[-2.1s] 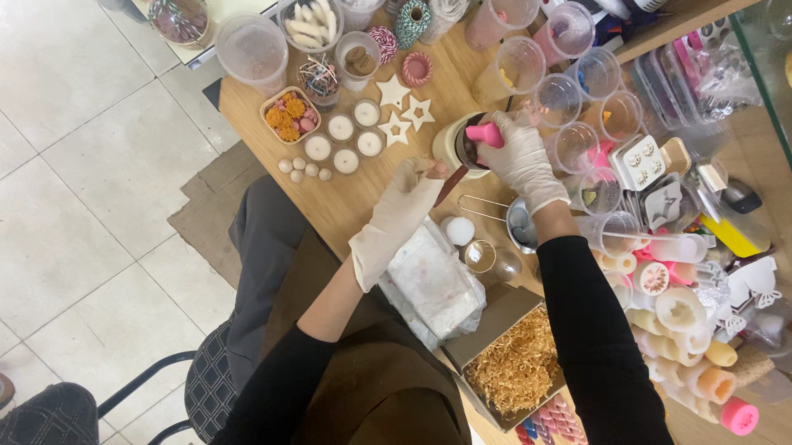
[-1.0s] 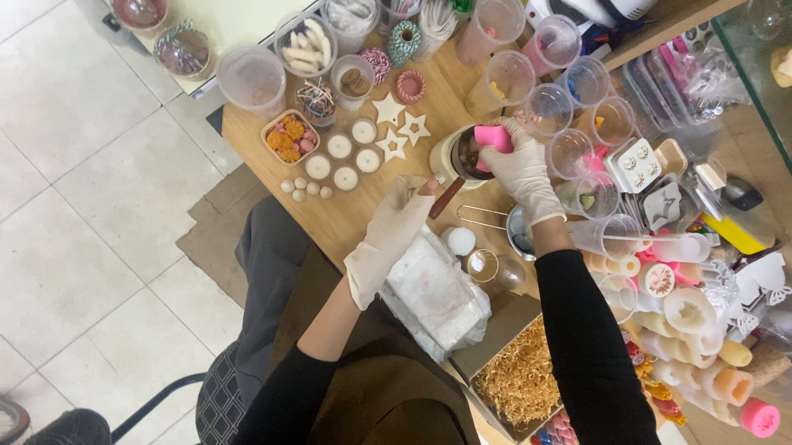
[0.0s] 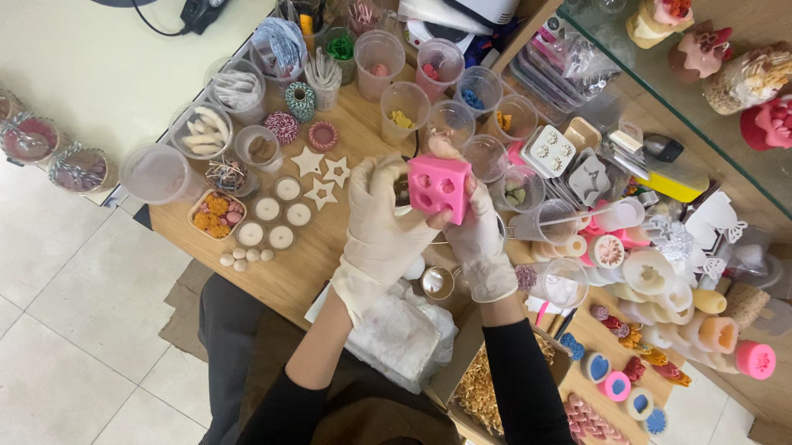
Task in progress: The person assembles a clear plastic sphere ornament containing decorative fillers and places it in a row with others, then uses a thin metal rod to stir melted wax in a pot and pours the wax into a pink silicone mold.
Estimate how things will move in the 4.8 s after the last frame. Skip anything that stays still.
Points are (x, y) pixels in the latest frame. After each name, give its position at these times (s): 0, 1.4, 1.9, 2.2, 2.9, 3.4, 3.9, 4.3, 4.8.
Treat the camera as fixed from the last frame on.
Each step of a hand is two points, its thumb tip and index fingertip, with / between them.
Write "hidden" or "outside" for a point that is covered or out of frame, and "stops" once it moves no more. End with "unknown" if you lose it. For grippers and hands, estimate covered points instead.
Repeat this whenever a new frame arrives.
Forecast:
pink four-cavity silicone mold: (438, 189) (409, 158) (406, 157) (405, 163) (410, 156) (415, 185) (368, 176) (360, 179) (354, 176)
left hand: (445, 212)/(416, 168) (409, 179)/(406, 139) (410, 170)/(403, 137) (405, 174)/(400, 145) (410, 174)/(404, 146) (383, 191)/(412, 168) (322, 150)/(387, 164) (315, 146)/(365, 158) (321, 149)/(352, 162)
right hand: (473, 180)/(443, 158) (433, 152)/(417, 135) (420, 160)/(408, 150) (419, 160)/(407, 150) (488, 134)/(477, 117) (478, 191)/(480, 166) (479, 180)/(484, 165) (437, 169)/(436, 164) (437, 193)/(428, 181)

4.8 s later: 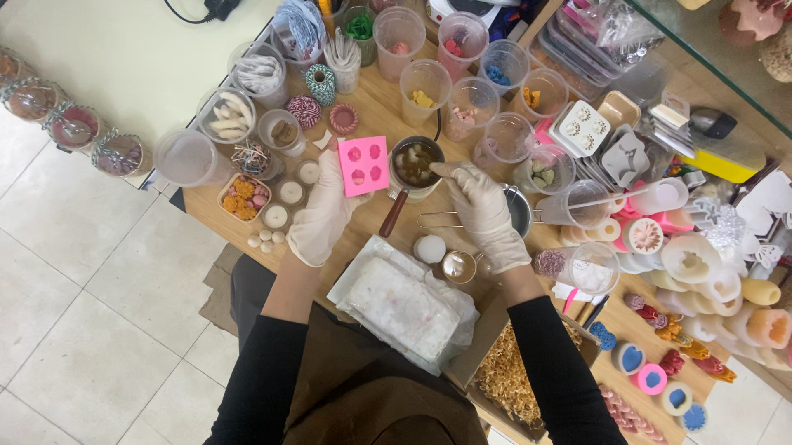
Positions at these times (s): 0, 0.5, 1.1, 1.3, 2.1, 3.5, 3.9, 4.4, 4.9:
pink four-cavity silicone mold: (364, 166) (377, 138) (420, 140) (425, 137) (431, 135) (412, 157) (414, 143) (427, 133) (425, 138)
thin metal stirring spoon: (436, 171) (449, 179) (442, 170) (445, 170) (455, 176) (459, 169) (454, 162) (466, 159) (465, 161)
left hand: (328, 140)/(362, 152) (343, 117)/(366, 117) (403, 116)/(421, 127) (416, 119)/(431, 119) (433, 134)/(435, 120) (400, 127)/(416, 139) (424, 119)/(416, 139) (440, 129)/(438, 122) (439, 136)/(438, 127)
right hand: (447, 180)/(438, 168) (455, 187)/(448, 177) (452, 195)/(443, 181) (449, 194)/(444, 180) (458, 202)/(447, 189) (457, 188)/(453, 178) (456, 195)/(442, 175) (469, 188)/(460, 176) (470, 191)/(462, 179)

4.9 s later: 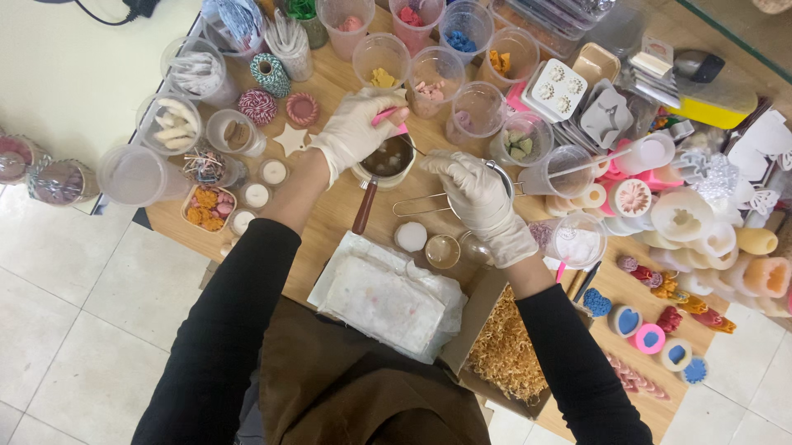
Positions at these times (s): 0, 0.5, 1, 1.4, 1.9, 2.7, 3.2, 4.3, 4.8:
pink four-cavity silicone mold: (390, 120) (390, 120) (357, 130) (339, 230) (334, 210) (350, 202) (366, 204) (358, 228) (362, 245)
thin metal stirring spoon: (418, 151) (420, 156) (428, 159) (418, 154) (404, 217) (394, 234) (417, 222) (414, 258) (398, 293)
left hand: (404, 116)/(403, 106) (403, 118)/(401, 105) (330, 106)/(368, 99) (282, 191)/(353, 183) (289, 186)/(327, 170) (324, 184)/(343, 166) (338, 186)/(356, 166) (327, 201)/(350, 189) (338, 211)/(360, 204)
right hand: (440, 175)/(429, 164) (442, 177)/(433, 169) (437, 174)/(429, 167) (437, 168)/(428, 161) (493, 226)/(477, 224) (423, 257)/(421, 258) (468, 242)/(454, 242) (446, 299)/(456, 304) (420, 314)/(415, 317)

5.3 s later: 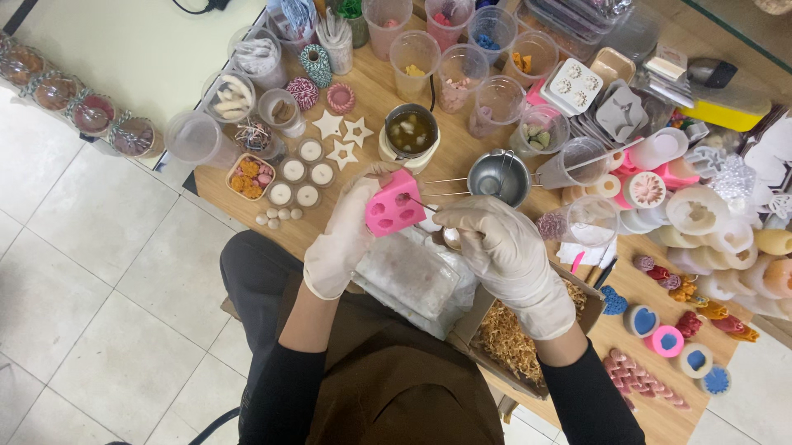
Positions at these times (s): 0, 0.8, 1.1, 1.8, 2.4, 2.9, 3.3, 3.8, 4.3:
pink four-cavity silicone mold: (395, 204) (395, 197) (388, 193) (383, 201) (393, 202) (397, 200) (384, 226) (410, 275) (394, 277)
thin metal stirring spoon: (428, 208) (419, 207) (399, 212) (418, 220) (404, 236) (430, 216) (488, 179) (442, 125) (442, 124)
left hand: (381, 183)/(392, 172) (370, 174)/(392, 161) (357, 185)/(378, 160) (351, 178)/(372, 165) (355, 182)/(382, 174) (358, 174)/(389, 166) (393, 273)/(378, 198) (422, 308)/(409, 252) (391, 310)/(384, 250)
right hand: (450, 226)/(446, 224) (454, 222)/(446, 225) (436, 237)/(426, 237) (467, 245)/(454, 243) (427, 268)/(415, 256) (484, 250)/(473, 239) (563, 197)/(551, 191) (458, 118)/(454, 118) (453, 117)/(447, 121)

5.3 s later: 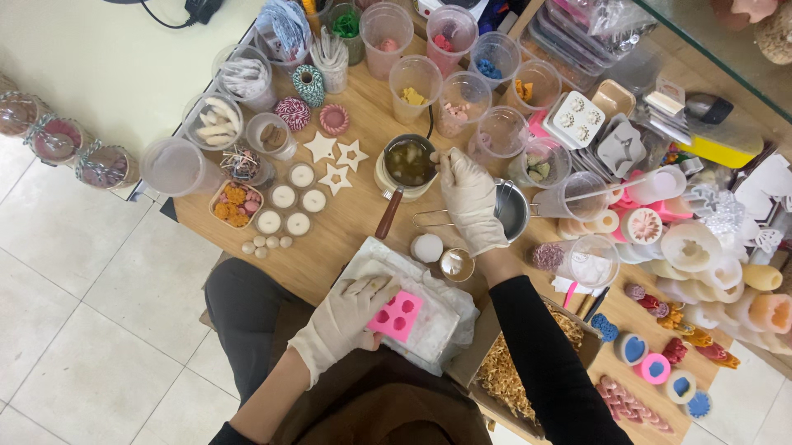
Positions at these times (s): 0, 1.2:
left hand: (377, 341)/(397, 284) (378, 197)/(363, 205)

